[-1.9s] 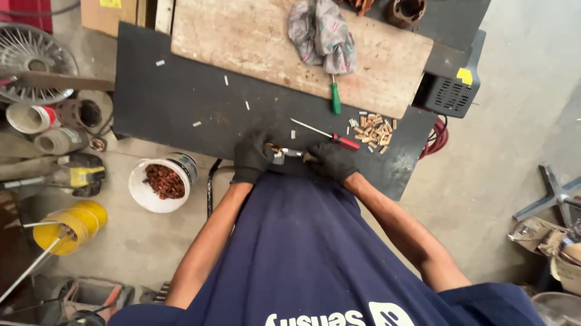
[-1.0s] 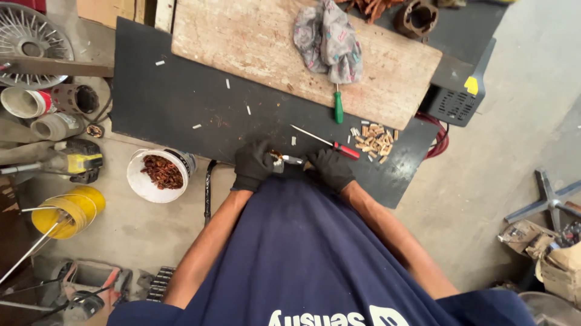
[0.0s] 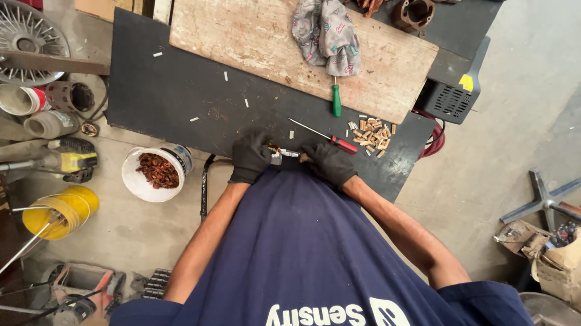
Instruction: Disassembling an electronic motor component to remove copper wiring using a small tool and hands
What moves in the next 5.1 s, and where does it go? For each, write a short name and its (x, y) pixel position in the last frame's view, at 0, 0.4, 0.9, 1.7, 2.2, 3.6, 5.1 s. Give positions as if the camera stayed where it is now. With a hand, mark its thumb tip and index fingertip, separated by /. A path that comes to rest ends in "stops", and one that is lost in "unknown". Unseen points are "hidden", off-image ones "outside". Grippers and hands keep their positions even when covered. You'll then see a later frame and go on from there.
left hand: (261, 146)/(269, 137) (261, 145)/(270, 136) (264, 145)/(271, 135) (263, 147)/(271, 139) (264, 147)/(272, 138) (266, 147)/(272, 141) (282, 154)/(286, 146)
right hand: (306, 163)/(303, 145) (303, 162)/(301, 143) (301, 148)/(315, 141) (308, 167)/(303, 147) (307, 158)/(302, 143) (308, 147)/(308, 139) (286, 168)/(292, 154)

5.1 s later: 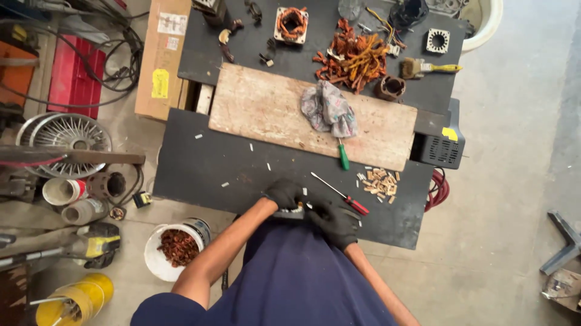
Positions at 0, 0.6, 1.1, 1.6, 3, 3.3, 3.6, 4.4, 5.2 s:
square metal motor stator: (290, 206) (283, 202) (308, 175) (334, 181) (330, 178) (328, 182) (328, 193) (371, 239) (381, 234)
metal pliers: (313, 207) (337, 220) stops
bundle of copper wire: hidden hidden (299, 179) (319, 177) (318, 172) (317, 178) (317, 186) (345, 239) (298, 206)
left hand: (300, 208)/(302, 200) (292, 193)/(291, 191) (265, 162)/(260, 162) (316, 164)/(313, 163) (319, 181)/(310, 191) (314, 190)/(309, 198) (308, 200)/(304, 196) (340, 233)/(338, 234) (279, 206)/(274, 201)
right hand: (306, 215)/(310, 204) (288, 219)/(289, 196) (319, 186)/(321, 178) (328, 194)/(329, 188) (322, 187)/(328, 181) (322, 191)/(326, 187) (322, 206)/(325, 192) (354, 289)/(364, 195) (370, 250)/(379, 198)

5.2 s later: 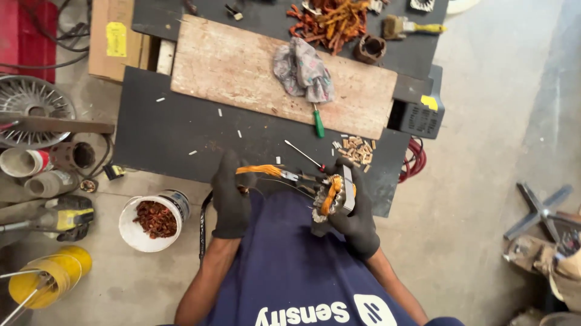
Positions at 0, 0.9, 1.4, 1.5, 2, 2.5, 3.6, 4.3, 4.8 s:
square metal motor stator: (334, 195) (276, 160) (283, 163) stops
bundle of copper wire: (259, 170) (244, 139) (278, 146) (284, 150) (283, 137) (306, 185) (313, 137) (296, 189) (311, 91)
left hand: (237, 170)/(232, 165) (220, 148)/(234, 157) (267, 142)/(267, 149) (271, 148)/(273, 152) (276, 165)/(266, 144) (302, 176)/(293, 188) (276, 163)/(264, 165) (283, 194)/(273, 200) (280, 161)/(274, 138)
right hand: (328, 213)/(341, 160) (271, 177)/(274, 138) (289, 155)/(288, 163) (299, 156)/(299, 160) (301, 152)/(307, 161) (318, 175)/(315, 168) (322, 160)/(317, 154) (296, 179)/(297, 166) (313, 95)/(314, 98)

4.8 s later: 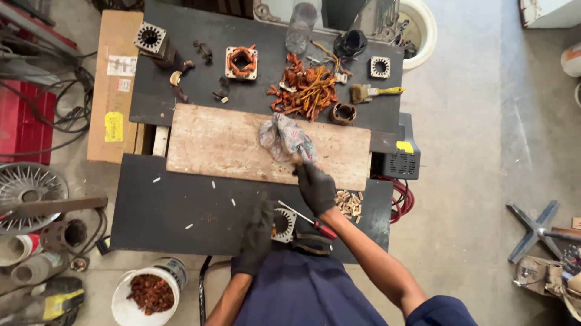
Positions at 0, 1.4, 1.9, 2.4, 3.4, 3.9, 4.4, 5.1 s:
square metal motor stator: (281, 225) (283, 229) (276, 241) (263, 243) (268, 243) stops
metal pliers: (311, 244) (300, 240) (316, 268) (292, 251) (290, 248) stops
left hand: (276, 229)/(267, 208) (274, 223)/(273, 208) (283, 259)/(270, 222) (272, 252)/(256, 223) (273, 248)/(261, 215) (271, 244)/(263, 213) (272, 243)/(259, 215) (267, 228)/(259, 212)
right hand: (299, 167)/(300, 168) (301, 252)/(303, 236) (324, 281)/(318, 265) (306, 265)/(297, 252) (305, 260)/(294, 247) (303, 258)/(299, 246) (295, 256)/(297, 242) (296, 252)/(302, 242)

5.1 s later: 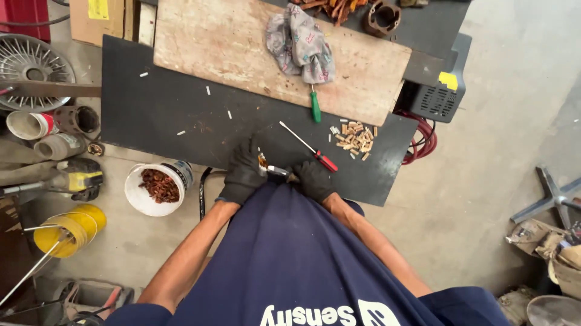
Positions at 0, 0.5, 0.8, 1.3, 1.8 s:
left hand: (263, 150)/(256, 131) (265, 153)/(256, 130) (267, 164)/(258, 133) (266, 164)/(253, 131) (268, 164)/(240, 129)
right hand: (292, 179)/(301, 169) (292, 179)/(300, 171) (293, 185)/(291, 169) (291, 185)/(290, 163) (292, 171)/(288, 155)

